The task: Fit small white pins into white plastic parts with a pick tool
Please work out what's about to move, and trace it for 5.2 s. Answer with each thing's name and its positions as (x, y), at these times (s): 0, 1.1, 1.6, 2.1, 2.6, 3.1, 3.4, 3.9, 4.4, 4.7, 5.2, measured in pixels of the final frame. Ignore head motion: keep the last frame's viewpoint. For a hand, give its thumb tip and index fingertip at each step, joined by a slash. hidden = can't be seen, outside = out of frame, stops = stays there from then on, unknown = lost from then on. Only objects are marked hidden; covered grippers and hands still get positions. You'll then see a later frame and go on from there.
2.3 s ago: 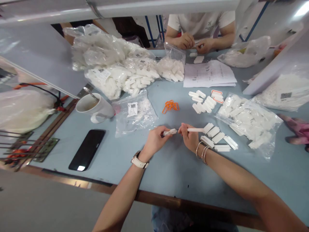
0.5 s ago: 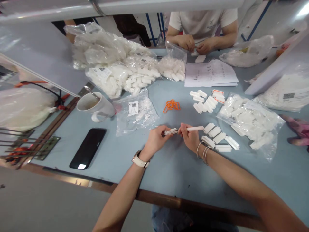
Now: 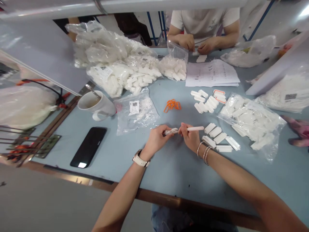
white-handled pick tool: (193, 129) (190, 132) (192, 133) (191, 131) (185, 138) (191, 132) (187, 136) (189, 134) (192, 132) (191, 132) (189, 131)
right hand: (182, 124)/(179, 134) (179, 126)/(178, 135) (180, 128)/(178, 135) (180, 126)/(178, 135) (175, 130)/(174, 137) (179, 127)/(177, 135) (175, 129)/(175, 136) (178, 128)/(177, 136) (181, 126)/(178, 135) (180, 127)/(178, 136) (178, 126)/(177, 135)

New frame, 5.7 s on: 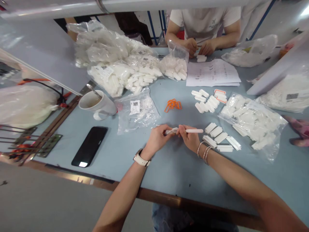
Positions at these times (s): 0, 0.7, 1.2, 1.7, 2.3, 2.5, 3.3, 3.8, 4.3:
white-handled pick tool: (192, 131) (193, 132) (193, 131) (189, 132) (191, 132) (191, 131) (193, 134) (191, 133) (186, 134)

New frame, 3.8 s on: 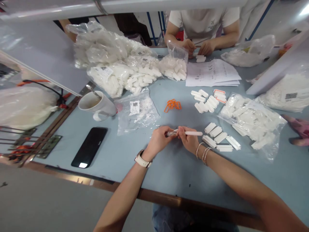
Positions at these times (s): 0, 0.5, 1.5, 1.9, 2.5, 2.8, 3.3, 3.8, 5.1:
white-handled pick tool: (191, 133) (186, 134) (190, 134) (189, 132) (190, 135) (190, 135) (185, 139) (192, 135) (189, 137)
right hand: (179, 128)/(178, 137) (176, 130)/(175, 135) (179, 129)/(177, 138) (177, 128)/(175, 136) (177, 130)/(175, 139) (177, 130)/(175, 139) (173, 132)/(173, 139) (181, 129)/(178, 138) (177, 131)/(175, 138)

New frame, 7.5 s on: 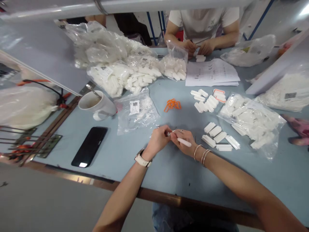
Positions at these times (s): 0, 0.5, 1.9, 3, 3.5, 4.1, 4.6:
white-handled pick tool: (182, 141) (196, 129) (197, 125) (201, 124) (194, 130) (186, 136) (188, 129)
white slotted plastic part: (170, 133) (174, 132) (174, 133) (206, 107) (194, 110) stops
white slotted plastic part: (210, 128) (210, 128) (210, 128) (210, 128) (210, 128) (210, 128) (176, 188)
left hand: (169, 135)/(171, 135) (174, 136)/(170, 135) (174, 136)/(170, 133) (168, 128)/(167, 126) (167, 128)/(167, 127) (169, 130)/(170, 129) (173, 201)/(183, 183)
right hand: (171, 135)/(171, 140) (185, 123)/(181, 134) (188, 119)/(183, 125) (196, 116)/(198, 116) (194, 128)/(192, 121) (182, 131)/(179, 130) (181, 128)/(183, 124)

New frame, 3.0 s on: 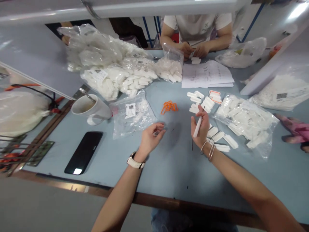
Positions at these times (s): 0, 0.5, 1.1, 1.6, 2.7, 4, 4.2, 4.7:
white-handled pick tool: (198, 126) (191, 132) (183, 138) (185, 130) (184, 139) (177, 145) stops
white slotted plastic part: (202, 108) (191, 112) stops
white slotted plastic part: (207, 128) (207, 128) (207, 128) (173, 192) (167, 132) (165, 137) stops
left hand: (165, 130)/(164, 128) (164, 130)/(164, 129) (166, 133)/(167, 131) (171, 204)/(181, 185) (168, 135)/(164, 125) (148, 130)/(150, 132) (148, 131)/(150, 133) (150, 128)/(151, 129)
right hand: (193, 117)/(195, 117) (191, 129)/(189, 123) (178, 133)/(176, 132) (178, 130)/(180, 126) (170, 134)/(179, 134) (171, 138)/(170, 141) (170, 139)/(170, 141) (171, 137)/(174, 140)

